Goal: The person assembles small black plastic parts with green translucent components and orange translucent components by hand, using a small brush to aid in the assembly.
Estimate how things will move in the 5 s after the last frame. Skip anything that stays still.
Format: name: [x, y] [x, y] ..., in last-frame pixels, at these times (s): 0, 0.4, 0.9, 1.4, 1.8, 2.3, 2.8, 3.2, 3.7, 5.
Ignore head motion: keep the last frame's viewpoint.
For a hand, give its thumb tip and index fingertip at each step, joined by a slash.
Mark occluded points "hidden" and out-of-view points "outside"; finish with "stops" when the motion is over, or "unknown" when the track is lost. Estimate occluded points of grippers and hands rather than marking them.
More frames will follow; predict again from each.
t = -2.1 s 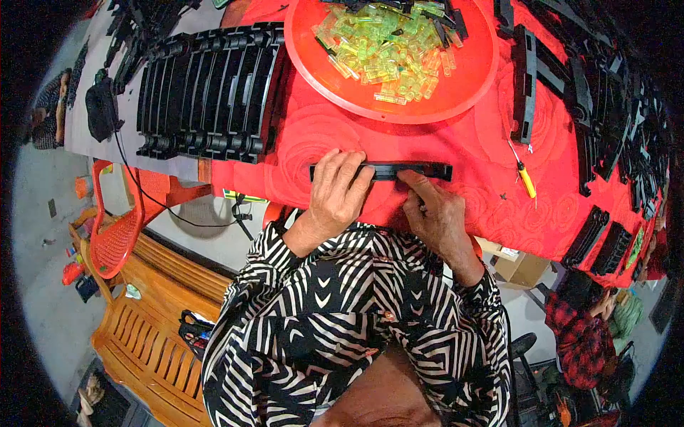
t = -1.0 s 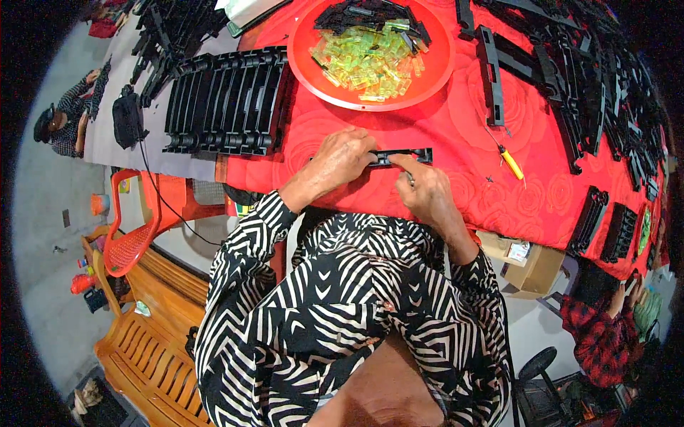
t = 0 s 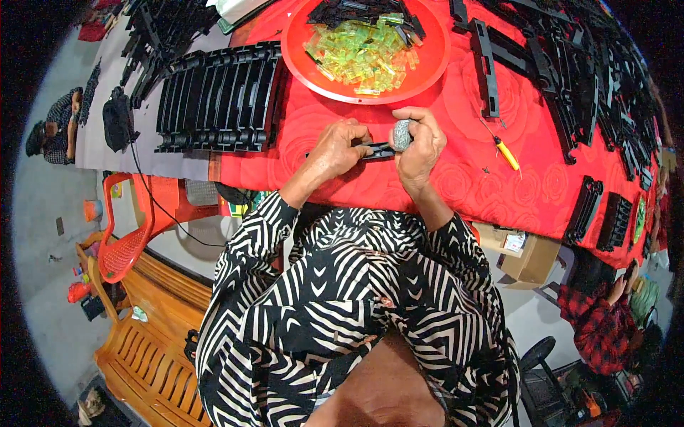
long black plastic housing: [367, 153] [367, 153] [369, 147] [370, 149] [368, 149] [369, 147] [370, 140] [359, 147] [353, 145] [365, 152]
small tool with gray wrapped handle: [401, 135] [398, 134] [407, 133] [408, 135] [399, 131] [394, 128] [410, 120] [406, 141] [401, 171] hidden
left hand: [366, 152]/[363, 146] [370, 152]/[366, 146] [371, 149]/[365, 143] [372, 149]/[366, 144] [372, 148]/[363, 142] [373, 145]/[362, 140] [367, 139]/[366, 131] [348, 179]/[341, 173] [355, 154]/[351, 153] [359, 168]/[361, 148]
right hand: [411, 125]/[396, 115] [410, 122]/[392, 117] [421, 122]/[407, 113] [421, 125]/[409, 115] [411, 120]/[395, 113] [408, 115]/[390, 111] [406, 146]/[398, 126] [399, 165]/[402, 147] [375, 196]/[387, 178] [395, 163]/[398, 144]

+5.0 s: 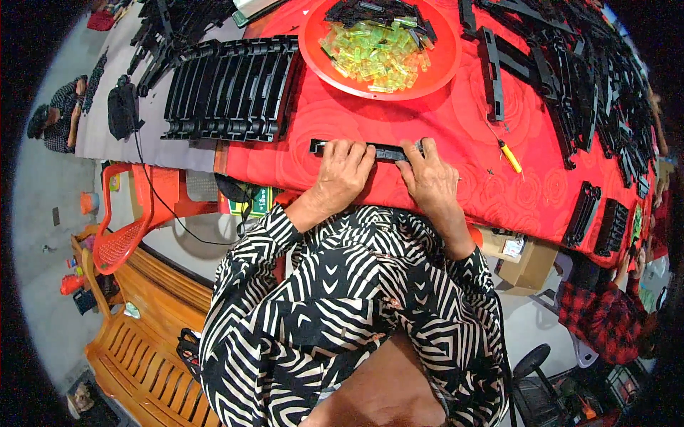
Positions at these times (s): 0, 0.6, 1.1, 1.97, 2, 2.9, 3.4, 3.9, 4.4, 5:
long black plastic housing: [373, 152] [373, 160] [373, 156] [376, 154] [376, 154] [371, 153] [372, 155] [356, 162] [206, 101] [208, 88]
small tool with gray wrapped handle: hidden [457, 180] [414, 156] [441, 154] [449, 156] hidden hidden hidden hidden hidden
left hand: [367, 167]/[369, 148] [370, 174]/[372, 159] [370, 170]/[376, 154] [371, 170]/[375, 156] [372, 169]/[374, 156] [354, 166]/[350, 151] [349, 164]/[347, 154] [344, 177]/[334, 172] [231, 119]/[222, 122] [219, 99]/[211, 100]
right hand: [402, 164]/[406, 145] [464, 171]/[460, 151] [424, 147]/[414, 132] [450, 141]/[441, 130] [461, 142]/[453, 130] [421, 172]/[409, 160] [378, 172]/[370, 156] [383, 166]/[369, 150] [411, 169]/[399, 155] [419, 172]/[410, 160]

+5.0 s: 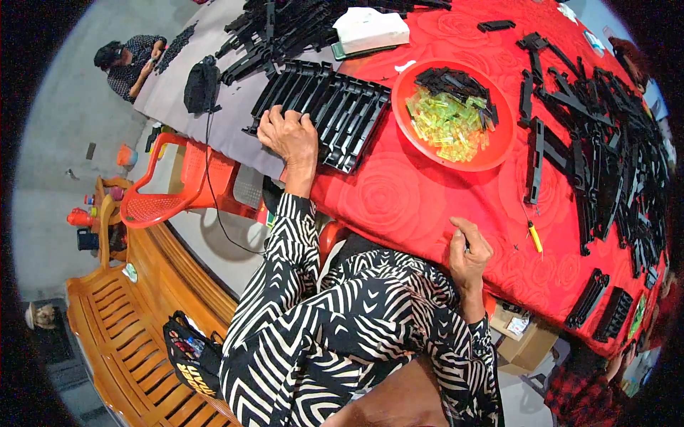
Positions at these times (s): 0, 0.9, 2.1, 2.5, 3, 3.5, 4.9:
long black plastic housing: [534, 161] [535, 158] [429, 201] stops
small tool with gray wrapped handle: hidden hidden hidden hidden [442, 238] [439, 235] [481, 216]
left hand: [305, 117]/[297, 115] [375, 171]/[372, 169] [403, 203]/[405, 184] [420, 205]/[415, 193] stops
right hand: [459, 232]/[455, 221] [526, 188]/[535, 194] [497, 216]/[494, 216] [443, 216]/[447, 203] [441, 221]/[439, 203] [442, 221]/[440, 205] [465, 206]/[459, 198]

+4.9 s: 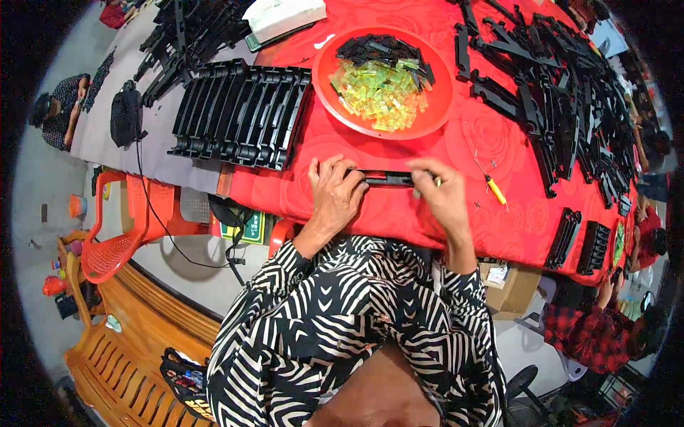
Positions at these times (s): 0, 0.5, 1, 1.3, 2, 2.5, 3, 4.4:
small tool with gray wrapped handle: [434, 183] hidden hidden hidden hidden [406, 216] [411, 181] hidden
green translucent vial: hidden hidden hidden [378, 100] [375, 197] [384, 212] [388, 173] [375, 173]
left hand: [364, 185]/[360, 176] [367, 189]/[364, 178] [367, 190]/[365, 181] [367, 190]/[364, 179] [367, 196]/[366, 189] [374, 215]/[373, 206] [348, 181]/[344, 169] [368, 188]/[372, 176]
right hand: [414, 177]/[407, 169] [420, 76]/[423, 75] [388, 106]/[391, 104] [388, 111]/[385, 104] [380, 204]/[385, 194] [390, 215]/[391, 207] [400, 178]/[402, 173] [388, 181]/[388, 174]

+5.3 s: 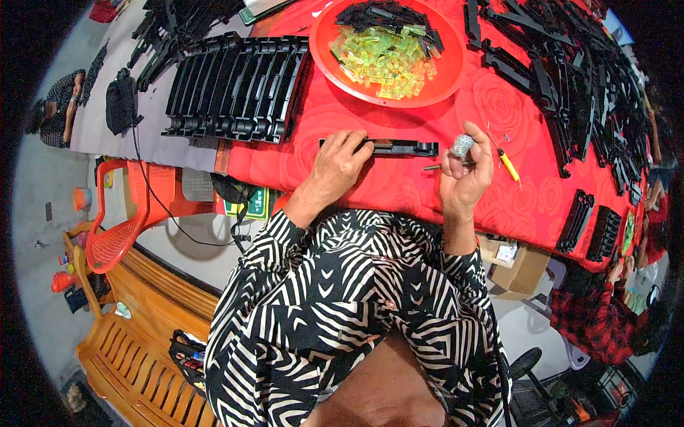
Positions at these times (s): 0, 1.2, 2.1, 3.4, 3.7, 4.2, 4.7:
small tool with gray wrapped handle: [460, 148] hidden [437, 153] hidden hidden [427, 148] [429, 176]
small black plastic clip: hidden hidden hidden [428, 49] [406, 113] [391, 154] [393, 180]
left hand: [362, 157]/[368, 145] [364, 160]/[367, 151] [356, 157]/[347, 134] [345, 149]/[342, 138] [385, 137]/[382, 131] [381, 164]/[379, 166] [384, 183]/[376, 179]
right hand: [474, 145]/[466, 123] [390, 169]/[382, 151] [452, 141]/[437, 118] [441, 45]/[445, 50] [410, 112]/[409, 115] [404, 144]/[407, 145] [402, 178]/[404, 177]

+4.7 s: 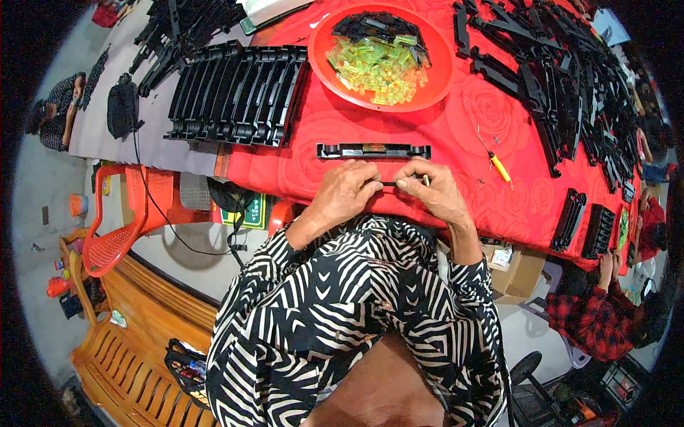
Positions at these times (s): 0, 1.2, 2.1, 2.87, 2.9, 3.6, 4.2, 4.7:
small tool with gray wrapped handle: [423, 179] [405, 154] [405, 154] hidden hidden hidden hidden [428, 136]
small black plastic clip: [389, 184] [372, 151] [378, 151] stops
left hand: [380, 186]/[372, 183] [357, 164]/[356, 153] [365, 164]/[370, 152] [362, 165]/[369, 152] [362, 165]/[368, 152] [365, 164]/[369, 153] [371, 169]/[377, 153] [373, 164]/[379, 154]
right hand: [397, 181]/[400, 181] [387, 148]/[393, 152] [392, 148]/[401, 154] [406, 162]/[399, 156] [406, 161]/[399, 155] [407, 148]/[411, 142] [395, 149]/[405, 143] [441, 121]/[432, 110]

